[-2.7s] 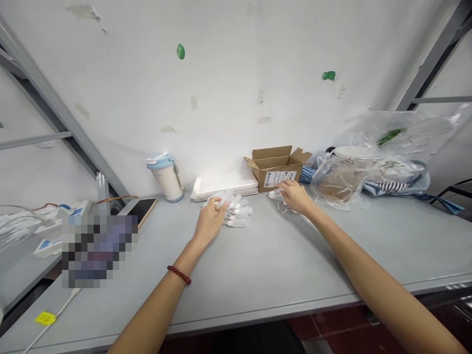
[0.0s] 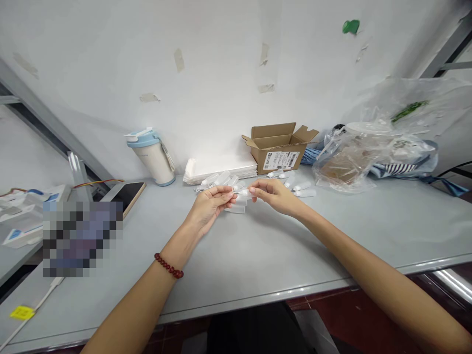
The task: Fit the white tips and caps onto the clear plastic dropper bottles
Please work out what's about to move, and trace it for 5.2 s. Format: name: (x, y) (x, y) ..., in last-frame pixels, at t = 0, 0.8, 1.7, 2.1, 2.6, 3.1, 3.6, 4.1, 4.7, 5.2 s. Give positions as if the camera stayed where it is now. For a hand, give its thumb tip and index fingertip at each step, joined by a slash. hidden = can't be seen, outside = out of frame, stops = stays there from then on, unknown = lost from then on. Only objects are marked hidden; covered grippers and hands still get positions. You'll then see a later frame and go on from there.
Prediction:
clear dropper bottle with white tip: hidden hidden hidden hidden (285, 182) (259, 184) (248, 190) (246, 192) (245, 191) (247, 196)
left hand: (235, 193)/(233, 190) (242, 199)/(232, 199) (239, 197)/(237, 203) (226, 194)/(226, 198) (243, 208)/(239, 204) (244, 203)/(236, 200) (231, 191)/(232, 191) (235, 190)/(234, 195) (237, 190)/(236, 195) (237, 195)/(239, 200)
right hand: (249, 188)/(252, 200) (248, 195)/(249, 204) (247, 194)/(246, 201) (294, 178)/(283, 177) (290, 183)/(280, 181) (259, 189)/(254, 185) (255, 187)/(246, 189) (252, 190)/(245, 189) (252, 191)/(245, 189) (252, 194)/(244, 194)

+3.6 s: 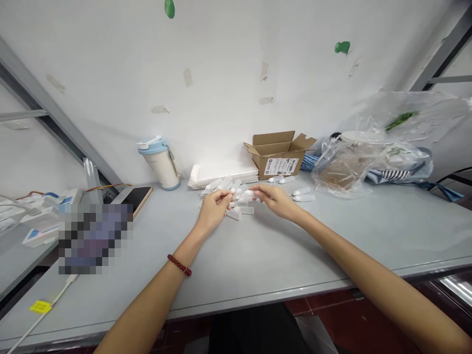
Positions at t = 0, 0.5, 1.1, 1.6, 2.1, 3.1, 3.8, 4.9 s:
clear dropper bottle with white tip: hidden hidden hidden hidden hidden hidden (287, 182) (246, 197)
left hand: (234, 195)/(235, 195) (237, 194)/(236, 199) (240, 194)/(239, 199) (239, 199)/(241, 203) (240, 197)/(239, 195) (233, 194)/(230, 199) (229, 196)/(231, 197) (237, 196)/(236, 196)
right hand: (256, 191)/(247, 193) (253, 194)/(246, 194) (253, 195)/(247, 193) (253, 198)/(246, 198) (255, 192)/(249, 191) (259, 184)/(255, 182) (289, 186)/(280, 179) (250, 198)/(244, 197)

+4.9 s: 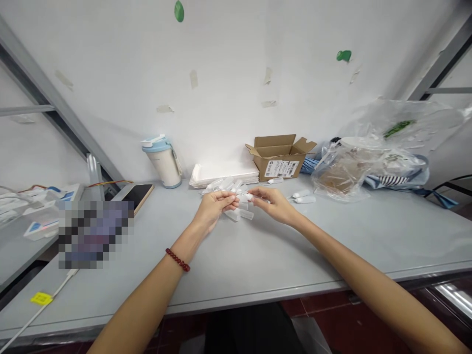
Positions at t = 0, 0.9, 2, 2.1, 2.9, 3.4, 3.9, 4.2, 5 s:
clear dropper bottle with white tip: (275, 181) (275, 181) (275, 181) (275, 181) (275, 181) (275, 181) (277, 187) (268, 189) (254, 196)
left hand: (238, 196)/(237, 196) (240, 197)/(238, 195) (244, 206)/(235, 201) (244, 205)/(233, 201) (242, 201)/(239, 208) (225, 193)/(229, 199) (235, 199)/(239, 196) (236, 200)/(238, 196) (242, 194)/(243, 200)
right hand: (251, 199)/(245, 197) (251, 200)/(246, 197) (252, 208)/(251, 203) (252, 208)/(251, 205) (253, 199)/(253, 189) (276, 188)/(272, 180) (281, 189)/(276, 187) (268, 192)/(265, 191) (256, 191)/(262, 203)

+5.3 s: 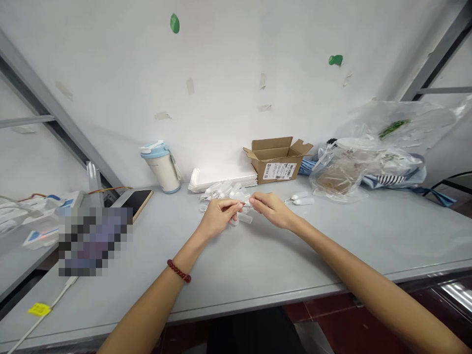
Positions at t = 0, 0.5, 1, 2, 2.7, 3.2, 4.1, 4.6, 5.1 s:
clear dropper bottle with white tip: (299, 196) (299, 196) (299, 196) (299, 196) (299, 196) (299, 196) (296, 194) (276, 200) (276, 201)
left hand: (244, 205)/(245, 211) (247, 205)/(247, 212) (247, 206)/(250, 211) (248, 211)/(249, 218) (249, 214)/(245, 225) (247, 208)/(243, 217) (218, 194)/(218, 193) (223, 196)/(225, 193) (224, 197)/(225, 188)
right hand: (251, 199)/(258, 210) (252, 200)/(259, 211) (253, 199)/(261, 211) (250, 204)/(259, 215) (247, 209)/(253, 219) (248, 207)/(250, 215) (300, 201)/(290, 189) (281, 203)/(275, 201) (285, 205)/(274, 202)

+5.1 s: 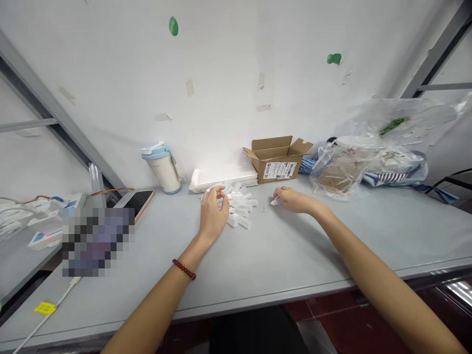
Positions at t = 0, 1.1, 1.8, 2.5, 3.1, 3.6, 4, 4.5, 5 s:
clear dropper bottle with white tip: (277, 201) (251, 207) (248, 206) (250, 211) (250, 207) (251, 209) (250, 215) (252, 214) (249, 207)
left hand: (225, 198)/(225, 189) (242, 207)/(246, 211) (245, 208)/(245, 214) (249, 212)/(248, 216) (247, 212)/(246, 217) (250, 213)/(248, 219) (248, 221)/(248, 226) (250, 220)/(252, 223) (249, 208)/(247, 214)
right hand: (286, 205)/(275, 202) (249, 212)/(249, 205) (251, 203)/(257, 212) (249, 212)/(258, 218) (252, 207)/(261, 215) (252, 210)/(260, 217) (251, 218)/(257, 226) (250, 218)/(256, 226) (251, 208)/(255, 214)

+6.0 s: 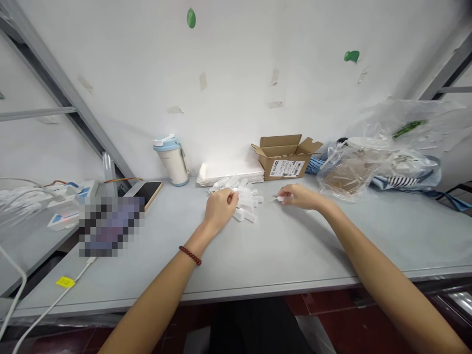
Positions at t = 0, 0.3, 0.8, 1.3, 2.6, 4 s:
clear dropper bottle with white tip: (283, 199) (269, 195) (265, 195) (260, 199) stops
left hand: (236, 194)/(233, 205) (243, 196)/(244, 189) (248, 198)/(251, 201) (253, 197)/(252, 200) stops
right hand: (283, 202)/(280, 201) (267, 197)/(263, 197) (264, 198)/(259, 200) (260, 202)/(255, 204) (260, 202)/(257, 208) (260, 201)/(260, 210)

